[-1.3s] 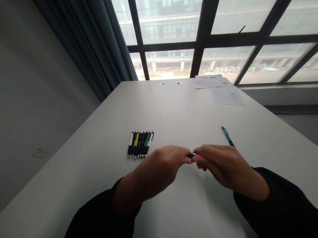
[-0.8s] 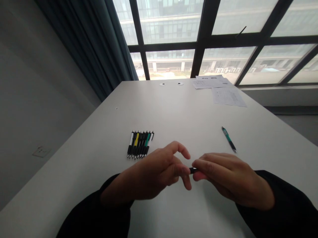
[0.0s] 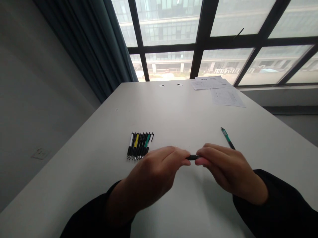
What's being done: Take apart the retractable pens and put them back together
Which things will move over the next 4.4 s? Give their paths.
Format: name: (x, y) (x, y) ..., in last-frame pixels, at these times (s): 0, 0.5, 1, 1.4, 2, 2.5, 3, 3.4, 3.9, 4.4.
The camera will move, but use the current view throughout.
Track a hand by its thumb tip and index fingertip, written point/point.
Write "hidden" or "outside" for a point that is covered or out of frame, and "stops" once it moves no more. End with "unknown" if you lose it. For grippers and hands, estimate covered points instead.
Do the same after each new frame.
blue retractable pen: (191, 157) (190, 155) (189, 156) (187, 156) (183, 157) (175, 160) (177, 157) (186, 163) (186, 167) (192, 164)
silver pen tip cone: hidden hidden hidden hidden (198, 156) (201, 160) (203, 162) stops
small pen spring: hidden hidden hidden hidden hidden hidden hidden (201, 158) (208, 160) (213, 162)
thin pen ink refill: hidden hidden hidden hidden hidden (187, 154) (190, 150) (195, 154) (202, 159) (205, 159)
left hand: (185, 162)/(193, 160) (188, 156)/(192, 155) (185, 157)/(195, 154) (186, 158)/(194, 155) (189, 162)/(191, 159) (181, 159)/(182, 163) (185, 153)/(185, 156) (195, 162)/(193, 166) (198, 161)/(194, 169) (204, 161)/(199, 168)
right hand: (198, 161)/(198, 165) (199, 160)/(196, 152) (198, 159)/(197, 156) (198, 159)/(197, 156) (203, 160)/(198, 164) (200, 161)/(200, 160) (206, 163)/(205, 165) (205, 164)/(199, 155) (224, 144)/(223, 137) (218, 163)/(213, 163)

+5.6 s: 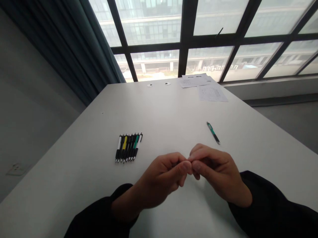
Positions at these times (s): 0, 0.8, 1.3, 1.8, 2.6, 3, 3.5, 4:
blue retractable pen: hidden (186, 173) (186, 171) (186, 171) (186, 171) (186, 171) (185, 172) (174, 157)
thin pen ink refill: hidden (215, 167) (211, 165) (211, 165) (211, 165) (211, 165) (209, 164) (210, 161)
left hand: (191, 163)/(190, 176) (188, 156)/(187, 152) (184, 152)/(181, 153) (172, 147)/(163, 152) (173, 147)/(164, 153) (173, 148)/(164, 153) (188, 163)/(178, 164) (176, 151)/(176, 153)
right hand: (195, 163)/(192, 161) (209, 153)/(208, 151) (209, 150)/(210, 152) (214, 145)/(220, 153) (212, 147)/(218, 154) (211, 147)/(217, 155) (208, 165)/(214, 167) (217, 170)/(221, 172)

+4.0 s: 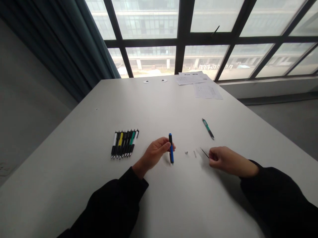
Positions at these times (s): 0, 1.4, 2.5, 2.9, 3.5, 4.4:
small pen spring: (195, 153) (195, 153) hidden hidden (180, 142) hidden
thin pen ink refill: (205, 153) hidden (175, 138) (176, 139) hidden hidden
left hand: (172, 144)/(172, 146) (167, 152)/(172, 150) (168, 149)/(171, 147) (168, 150)/(171, 149) stops
right hand: (211, 161)/(214, 163) (174, 142)/(174, 140) (191, 153)/(195, 154) (192, 153)/(194, 154) (176, 139)/(178, 139) (177, 153)/(176, 142)

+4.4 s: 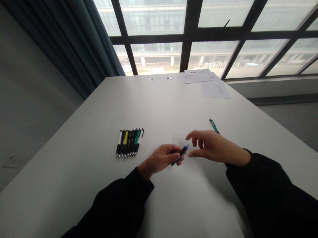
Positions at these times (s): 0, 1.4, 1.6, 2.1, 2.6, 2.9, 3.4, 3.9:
blue retractable pen: (179, 155) (177, 158) (177, 158) (177, 160) (176, 161) (175, 162) (175, 162) (175, 157)
left hand: (180, 156)/(183, 154) (181, 155)/(185, 155) (181, 155)/(185, 155) (182, 155)/(186, 158) (182, 155)/(187, 161) (182, 156)/(186, 161) (181, 157)/(186, 162) (180, 154)/(181, 156)
right hand: (189, 157)/(188, 145) (194, 146)/(191, 142) (193, 147)/(189, 144) (194, 148)/(192, 148) (191, 145)/(190, 147) (191, 148)/(199, 153) (187, 151)/(198, 155) (186, 143)/(200, 152)

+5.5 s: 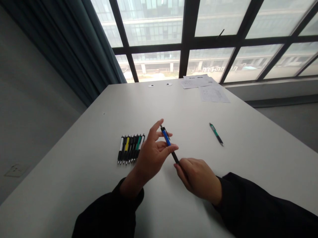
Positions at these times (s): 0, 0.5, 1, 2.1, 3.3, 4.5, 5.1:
blue retractable pen: (169, 145) (220, 123) (225, 125) (217, 129) (219, 129) (203, 133) (203, 133)
white pen with black grip: (143, 140) (143, 140) (143, 140) (143, 140) (143, 140) (145, 140) (159, 132)
left hand: (178, 147)/(161, 121) (188, 152)/(185, 153) (189, 153)/(186, 156) (185, 156)/(183, 159) (186, 157)/(184, 160) (146, 143)/(144, 144) (151, 143)/(150, 138)
right hand: (176, 164)/(182, 171) (217, 140)/(220, 146) (221, 141)/(225, 147) (217, 138)/(222, 137) (216, 133)/(221, 136) (212, 134)/(217, 137) (185, 129)/(184, 124)

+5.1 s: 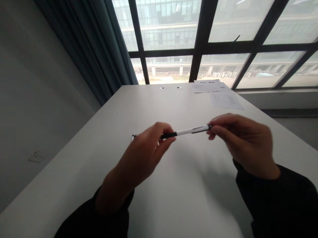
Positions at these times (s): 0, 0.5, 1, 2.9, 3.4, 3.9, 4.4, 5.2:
white pen with black grip: (184, 132) (196, 130) (198, 132) (201, 140) (200, 143) (198, 137) (195, 133) (176, 154)
left hand: (175, 143)/(173, 137) (160, 130)/(163, 124) (161, 131)/(165, 131) (168, 137)/(162, 165) (166, 136)/(159, 166) (163, 129)/(167, 148) (167, 131)/(167, 128) (189, 157)/(192, 147)

